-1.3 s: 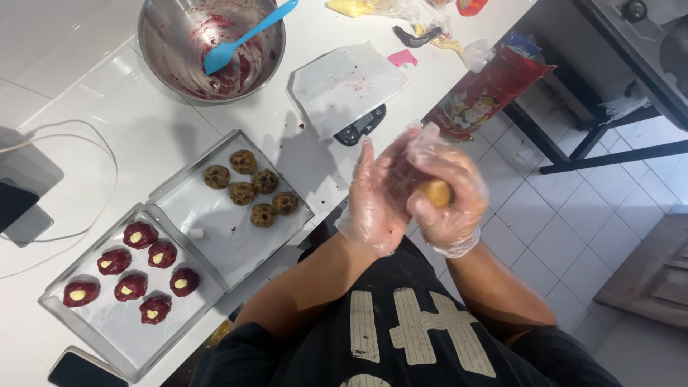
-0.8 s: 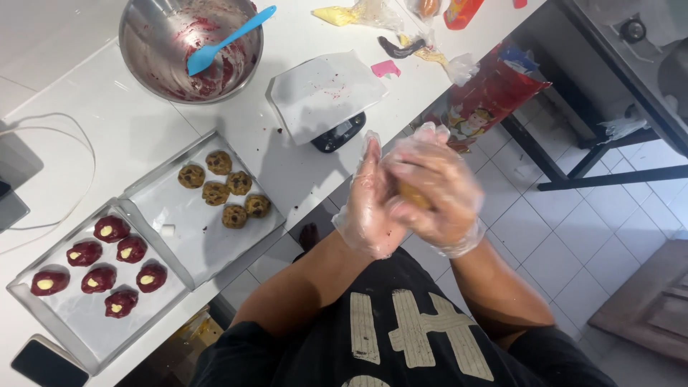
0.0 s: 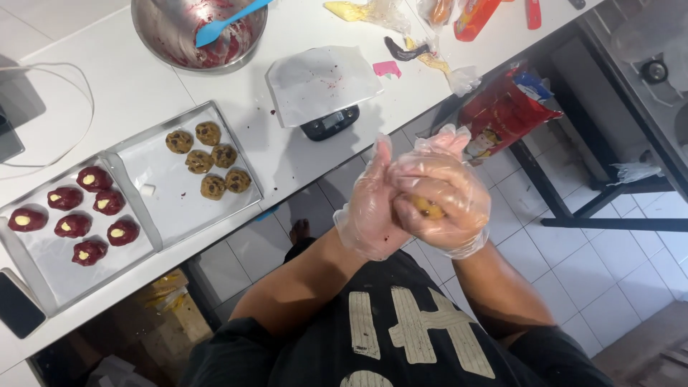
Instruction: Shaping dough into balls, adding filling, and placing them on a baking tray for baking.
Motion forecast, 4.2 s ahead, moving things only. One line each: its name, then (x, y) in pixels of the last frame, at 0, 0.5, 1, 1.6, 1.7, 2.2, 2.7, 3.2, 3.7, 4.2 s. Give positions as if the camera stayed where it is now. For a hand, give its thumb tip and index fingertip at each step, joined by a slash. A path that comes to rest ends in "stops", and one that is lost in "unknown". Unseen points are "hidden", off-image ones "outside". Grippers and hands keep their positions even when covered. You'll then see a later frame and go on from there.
two-tone red and tan dough ball: (426, 204) (419, 196) (396, 174) (386, 185) (388, 195) (314, 190) (148, 225) (63, 231) (80, 236) (125, 167)
left hand: (378, 142)/(429, 160) (355, 141)/(421, 139) (367, 137)/(422, 130) (359, 138)/(391, 144) (356, 141)/(391, 145) (281, 151)/(333, 143) (154, 170)/(181, 177) (92, 176)/(122, 170) (101, 196)/(119, 203) outside/(27, 198)
right hand: (391, 210)/(406, 178) (388, 230)/(413, 170) (433, 253)/(424, 153) (454, 213)/(403, 153) (412, 247)/(397, 172) (339, 252)/(326, 167) (125, 219)/(126, 219) (29, 253)/(35, 213) (65, 266)/(93, 215) (131, 153)/(133, 158)

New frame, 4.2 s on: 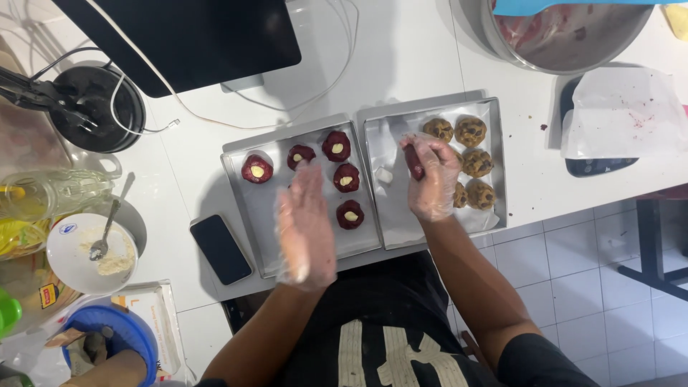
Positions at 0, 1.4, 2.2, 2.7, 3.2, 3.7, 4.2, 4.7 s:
two-tone red and tan dough ball: (415, 160) (385, 136) stops
small white piece: (384, 175) (380, 252) hidden hidden hidden hidden hidden hidden
steel mixing bowl with red residue: (566, 22) (566, 22) (566, 22) (566, 22) (566, 22) (566, 22) outside outside
blue spatula: (575, 2) (575, 2) (575, 2) (575, 2) (575, 2) (575, 2) (578, 15) (641, 51)
left hand: (277, 193)/(306, 164) (360, 260)/(356, 243) outside unknown
right hand: (418, 142)/(416, 148) (363, 287)/(355, 281) (339, 248)/(340, 220) (568, 305)/(605, 295) (505, 244)/(517, 233) (545, 188)/(537, 192) (543, 81)/(537, 81) (651, 83)/(627, 94)

